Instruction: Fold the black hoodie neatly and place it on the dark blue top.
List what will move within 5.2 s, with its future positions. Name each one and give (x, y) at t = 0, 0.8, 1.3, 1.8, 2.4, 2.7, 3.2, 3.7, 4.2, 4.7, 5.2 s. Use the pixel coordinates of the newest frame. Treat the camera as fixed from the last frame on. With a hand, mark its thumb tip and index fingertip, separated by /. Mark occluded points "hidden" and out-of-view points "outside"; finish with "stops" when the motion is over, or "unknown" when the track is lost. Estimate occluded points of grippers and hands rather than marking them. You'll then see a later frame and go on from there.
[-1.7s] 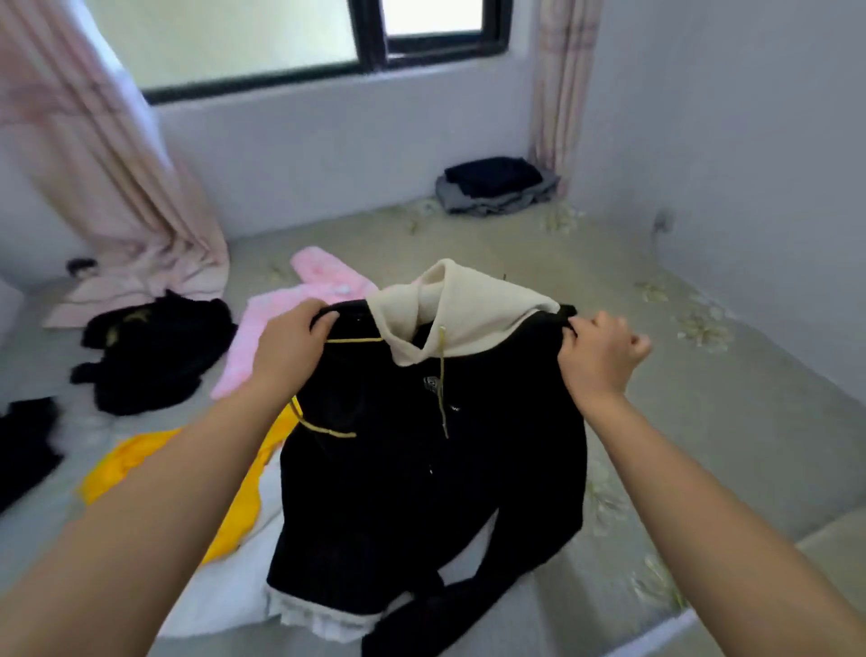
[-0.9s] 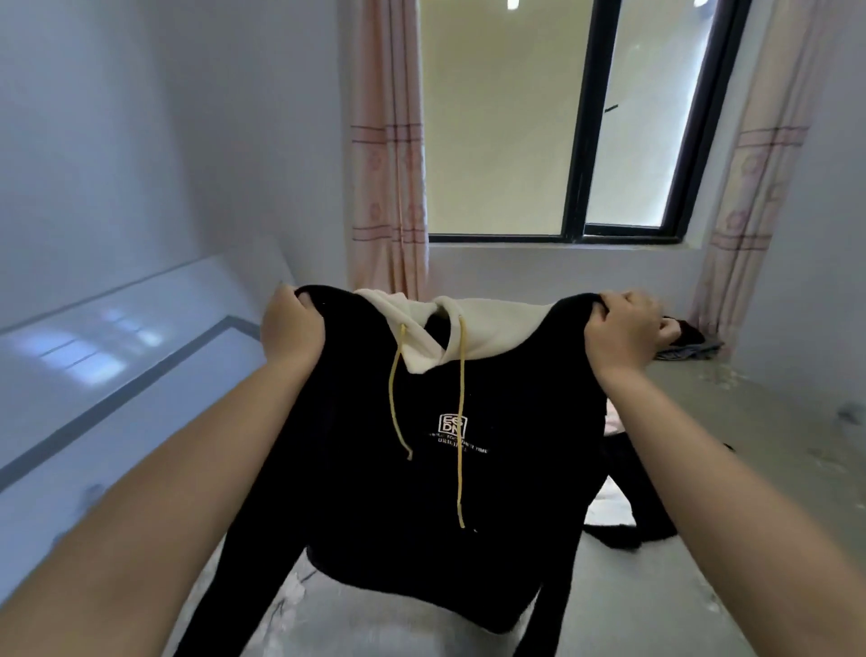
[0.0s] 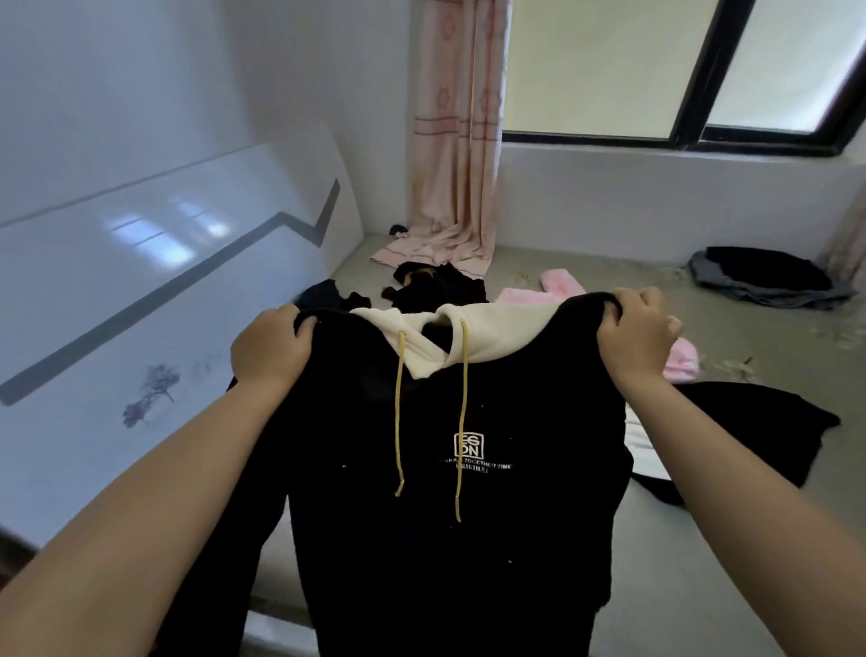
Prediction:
black hoodie with cream hood: (453, 494) (439, 391) (430, 390) (435, 412) (449, 411) (448, 421) (446, 416) (415, 473) (415, 471) (401, 472) (391, 471)
left hand: (304, 309)/(291, 330) (370, 309)/(367, 315) (382, 368)/(380, 355) (383, 479)/(376, 459) (433, 546)/(438, 503) (382, 546)/(407, 519) (357, 515)/(387, 493) (327, 628)/(371, 602) (270, 583)/(269, 584) (283, 593)/(280, 590) (260, 592)/(256, 587)
right hand: (615, 303)/(612, 295) (518, 306)/(515, 307) (479, 354)/(490, 347) (502, 468)/(508, 454) (527, 491)/(544, 473) (521, 546)/(550, 522) (534, 537)/(538, 525) outside/(512, 641) (388, 647)/(387, 597) (390, 626)/(379, 589) (391, 636)/(388, 626)

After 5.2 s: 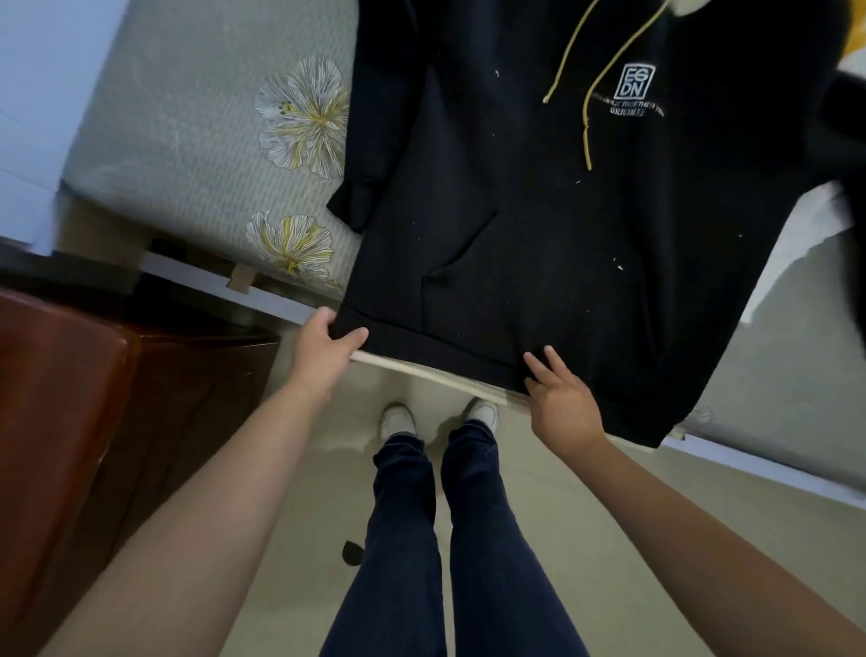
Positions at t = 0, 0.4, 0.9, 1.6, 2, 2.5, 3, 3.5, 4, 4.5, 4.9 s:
black hoodie with cream hood: (575, 183) (572, 179) (602, 173) (606, 95) (606, 66) (622, 56) (588, 126) (582, 146) (586, 153) (622, 98) (626, 144)
left hand: (361, 330)/(353, 323) (357, 347)/(343, 309) (484, 104)/(480, 77) outside outside outside outside outside (375, 103)/(355, 103) outside (641, 22)/(638, 27)
right hand: (534, 395)/(520, 376) (533, 390)/(527, 361) (695, 179)/(698, 155) outside outside outside (793, 23)/(789, 29) (673, 40)/(688, 3) (547, 109)/(564, 76) (572, 92)/(575, 72) (746, 130)/(723, 146)

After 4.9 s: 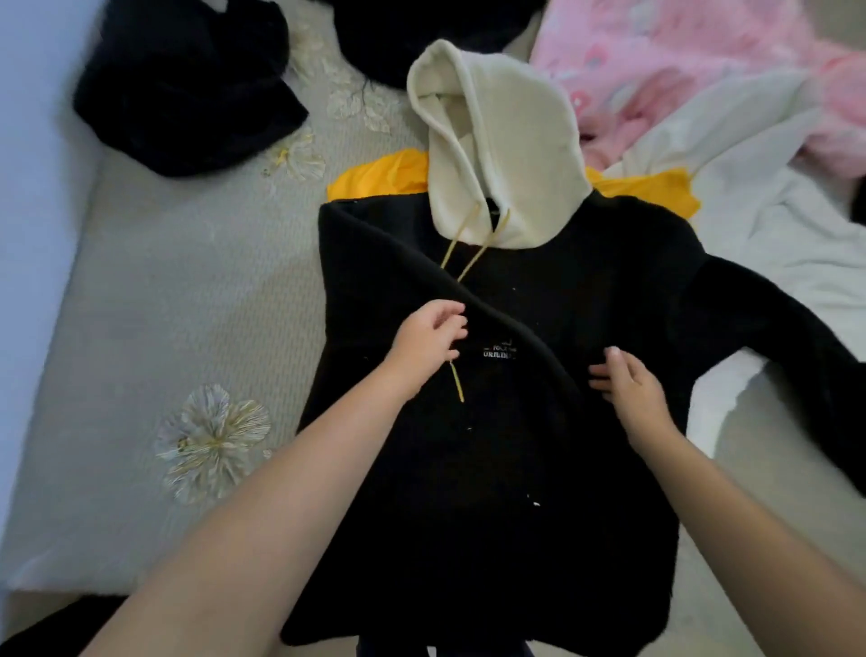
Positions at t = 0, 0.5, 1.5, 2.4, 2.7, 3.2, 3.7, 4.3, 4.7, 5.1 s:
black hoodie with cream hood: (494, 400) (498, 404) (491, 386) (505, 394) (501, 372) (533, 378) (545, 429) (468, 420) (463, 409) (463, 397)
left hand: (458, 317)/(463, 305) (369, 347)/(375, 313) (329, 221)/(329, 219) (450, 315)/(437, 274) (578, 348)/(580, 295) (611, 362)/(619, 321) (497, 333)/(496, 290) (316, 358)/(291, 330) (380, 293)/(379, 263) (377, 289)/(373, 290)
right hand: (605, 351)/(597, 351) (594, 376)/(591, 381) (650, 277)/(643, 270) (644, 324)/(651, 309) (775, 406)/(796, 400) (834, 415)/(825, 423) (726, 363)/(718, 368) (475, 349)/(477, 324) (644, 254)/(623, 226) (619, 276)/(558, 267)

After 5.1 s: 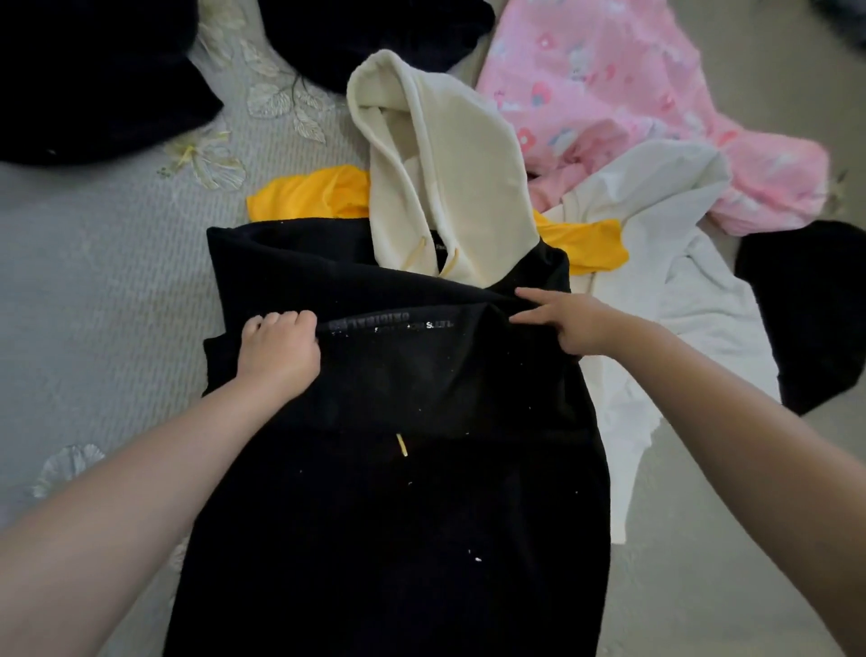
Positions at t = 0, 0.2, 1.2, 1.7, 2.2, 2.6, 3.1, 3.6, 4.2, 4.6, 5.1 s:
black hoodie with cream hood: (406, 454) (411, 451) (437, 442) (426, 418) (436, 376) (428, 399) (441, 483) (443, 482) (454, 491) (440, 484) (433, 477)
left hand: (309, 329)/(304, 328) (305, 314)/(298, 316) (333, 302)/(329, 257) (364, 248)/(347, 204) (360, 252)/(347, 232) (308, 235)/(287, 206) (368, 328)/(342, 294) (404, 432)/(347, 424) (388, 380)/(399, 367) (376, 419)/(364, 387) (407, 453)/(417, 415)
right hand: (565, 329)/(506, 312) (560, 333)/(526, 320) (546, 321)/(557, 296) (523, 245)/(545, 226) (496, 155)/(496, 160) (535, 266)/(504, 270) (530, 439)/(505, 430) (492, 483)/(459, 440) (512, 483)/(477, 455) (487, 459)/(459, 427) (491, 307)/(493, 266)

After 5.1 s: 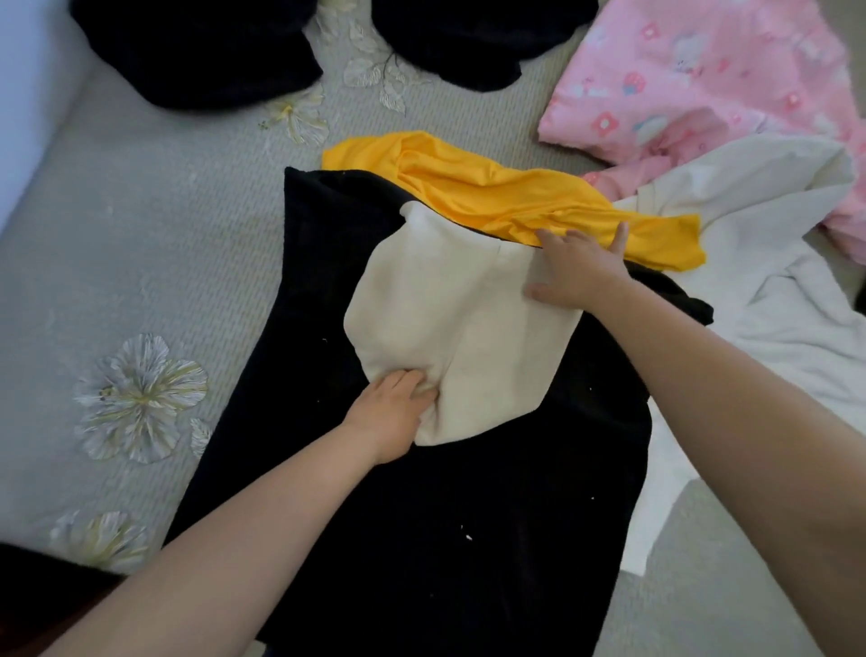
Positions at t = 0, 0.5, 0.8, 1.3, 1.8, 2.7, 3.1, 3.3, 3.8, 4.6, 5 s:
black hoodie with cream hood: (440, 440) (429, 490) (399, 576) (366, 582) (385, 526) (383, 540) (380, 540) (371, 539) (380, 539) (393, 567) (380, 589)
left hand: (419, 411)/(438, 379) (366, 354)/(413, 285) (291, 512)/(300, 515) outside outside/(320, 597) (293, 627)/(322, 587) outside/(325, 614) (290, 632)/(334, 608) (260, 651)/(313, 609) (303, 634)/(324, 596) (273, 652)/(303, 618)
right hand: (531, 281)/(542, 241) (544, 407)/(535, 407) (478, 624)/(467, 604) outside outside/(406, 632) outside/(408, 627) (434, 651)/(422, 604) outside/(424, 608) (440, 647)/(404, 625) outside/(434, 635) outside

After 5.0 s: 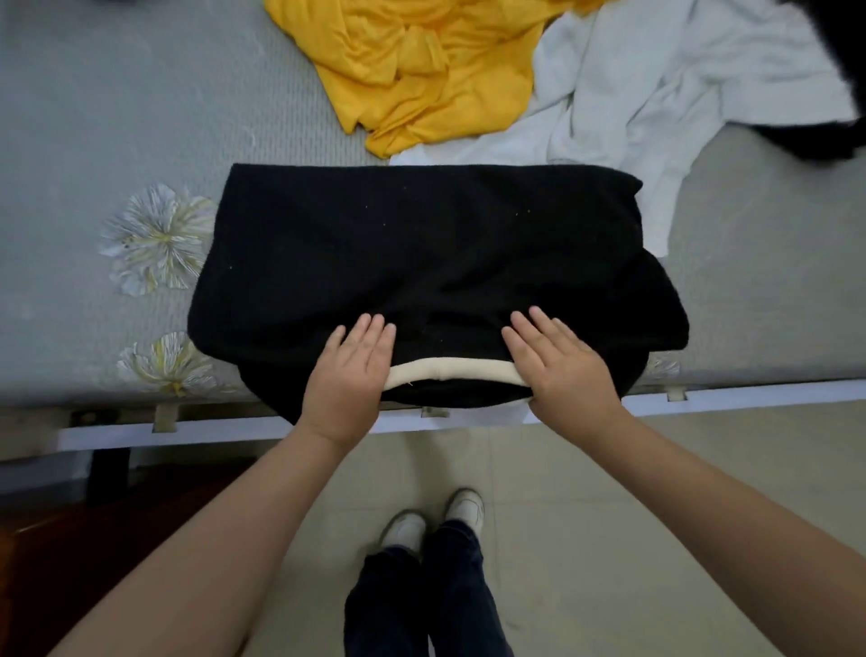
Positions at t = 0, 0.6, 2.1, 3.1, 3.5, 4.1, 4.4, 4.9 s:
black hoodie with cream hood: (436, 278) hidden hidden outside outside outside outside outside

